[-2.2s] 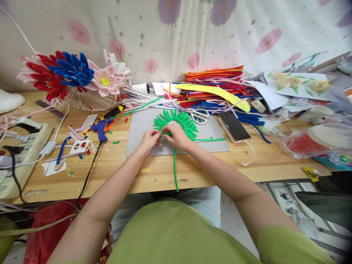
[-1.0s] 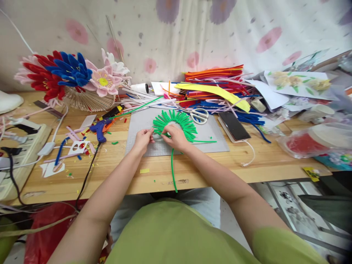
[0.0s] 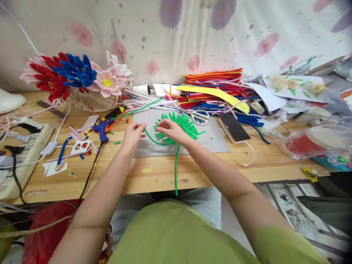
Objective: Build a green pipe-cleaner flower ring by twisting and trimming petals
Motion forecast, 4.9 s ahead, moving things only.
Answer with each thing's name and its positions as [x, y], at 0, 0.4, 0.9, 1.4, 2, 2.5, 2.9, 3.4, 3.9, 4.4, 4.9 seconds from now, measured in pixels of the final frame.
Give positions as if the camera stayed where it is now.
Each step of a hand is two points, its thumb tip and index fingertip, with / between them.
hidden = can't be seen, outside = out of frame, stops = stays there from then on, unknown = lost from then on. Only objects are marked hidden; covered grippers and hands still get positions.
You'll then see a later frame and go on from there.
green pipe-cleaner flower ring: [176, 128] [176, 129] [179, 129] [181, 128] [171, 123] [173, 125] stops
left hand: [148, 122]/[144, 127] [161, 131]/[160, 137] [173, 138]/[172, 142] [181, 140]/[184, 139] [166, 133]/[166, 133] [162, 135]/[162, 135] [160, 135]/[161, 135] [160, 133]/[161, 135] [158, 132]/[160, 136] [158, 131]/[158, 133] [158, 135]/[160, 130]
right hand: [155, 130]/[158, 128] [154, 124]/[161, 123] [163, 120]/[170, 122] [165, 121]/[170, 123] [163, 117]/[169, 118] [162, 133]/[165, 133] [166, 137]/[166, 139] [163, 136]/[163, 137] [162, 136]/[161, 135] [163, 137]/[161, 136] [162, 133]/[162, 133]

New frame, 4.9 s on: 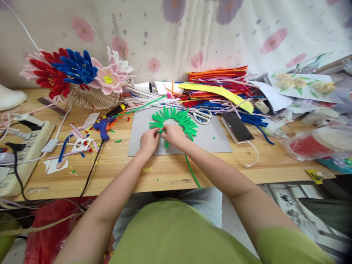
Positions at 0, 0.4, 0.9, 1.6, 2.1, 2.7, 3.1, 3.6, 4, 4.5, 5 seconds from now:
left hand: [160, 134]/[161, 129] [159, 135]/[161, 128] [158, 135]/[159, 126] [137, 130]/[136, 124] [157, 137]/[159, 129] [162, 138]/[157, 131] [158, 137]/[157, 130] [162, 138]/[157, 129] [161, 137]/[154, 128] [158, 141]/[155, 131] [157, 139]/[156, 129]
right hand: [164, 132]/[163, 132] [165, 131]/[164, 132] [161, 133]/[159, 132] [160, 136]/[158, 132] [161, 137]/[158, 133] [163, 139]/[159, 136] [163, 140]/[160, 135] [161, 139]/[159, 136] [167, 139]/[164, 138] [161, 139]/[157, 138] [160, 135]/[159, 135]

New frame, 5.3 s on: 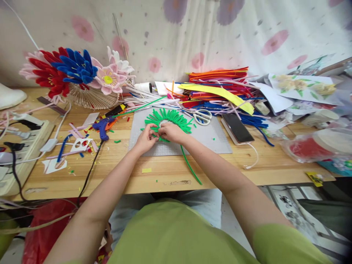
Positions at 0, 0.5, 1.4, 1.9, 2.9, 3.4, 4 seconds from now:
left hand: [159, 139]/[157, 128] [159, 140]/[155, 130] [157, 135]/[156, 139] [156, 134]/[156, 137] [151, 136]/[152, 137] [155, 138]/[154, 131] [155, 138]/[152, 137]
right hand: [161, 136]/[160, 137] [162, 136]/[158, 134] [159, 135]/[156, 135] [158, 132]/[155, 132] [154, 131]/[153, 131] [156, 131]/[154, 130] [159, 132]/[157, 134]

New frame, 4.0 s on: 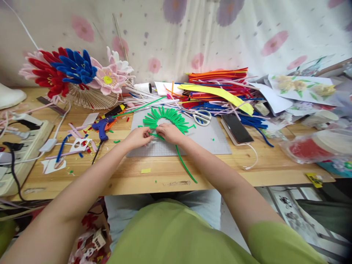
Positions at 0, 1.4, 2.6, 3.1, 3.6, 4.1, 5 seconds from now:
green pipe-cleaner flower ring: [165, 123] [166, 125] [171, 127] [169, 124] [156, 126] [153, 125] [154, 123]
left hand: [154, 138]/[152, 137] [163, 141]/[157, 143] [163, 143]/[162, 144] [177, 127]/[177, 126] [168, 120]/[163, 124] [167, 123]/[161, 126] [164, 119]/[161, 120]
right hand: [158, 132]/[157, 134] [163, 137]/[161, 139] [169, 149]/[174, 145] [177, 140]/[178, 138] [172, 133]/[171, 130] [166, 140]/[162, 133] [166, 137]/[163, 134]

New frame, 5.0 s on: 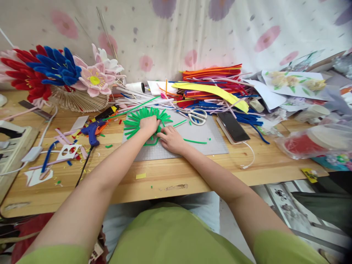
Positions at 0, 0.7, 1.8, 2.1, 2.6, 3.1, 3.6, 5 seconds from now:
green pipe-cleaner flower ring: [147, 125] [148, 124] [149, 124] [150, 125] [150, 125] [153, 125] [155, 126] [156, 127]
left hand: [159, 120]/[155, 121] [163, 137]/[161, 136] [166, 136]/[163, 138] [151, 126]/[154, 123] [153, 136]/[157, 129] [131, 126]/[135, 120] [153, 138]/[159, 132] [156, 130]/[157, 135]
right hand: [161, 140]/[158, 136] [165, 134]/[164, 134] [166, 135]/[165, 136] [169, 134]/[165, 130] [160, 142]/[157, 140] [158, 138]/[159, 138] [172, 134]/[172, 136] [168, 139]/[170, 141]

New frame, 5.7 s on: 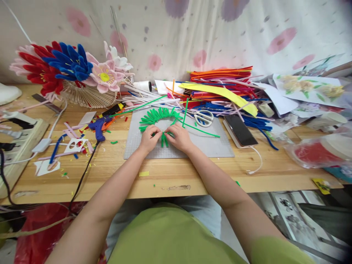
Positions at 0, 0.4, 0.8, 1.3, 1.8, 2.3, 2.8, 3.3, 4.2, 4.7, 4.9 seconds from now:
left hand: [160, 131]/[158, 136] [143, 128]/[140, 134] [158, 132]/[155, 137] [179, 148]/[177, 140] [170, 140]/[169, 139] [163, 139]/[166, 137] [167, 144]/[166, 139] [164, 139]/[164, 137] [169, 133]/[167, 133] [168, 129]/[165, 139] [170, 130]/[166, 134]
right hand: [165, 134]/[165, 134] [169, 134]/[167, 136] [163, 139]/[161, 136] [175, 126]/[178, 126] [177, 124]/[178, 126] [179, 122]/[182, 125] [172, 130]/[176, 131] [177, 127]/[176, 127] [172, 137]/[172, 137] [167, 134]/[170, 137] [167, 134]/[168, 136]

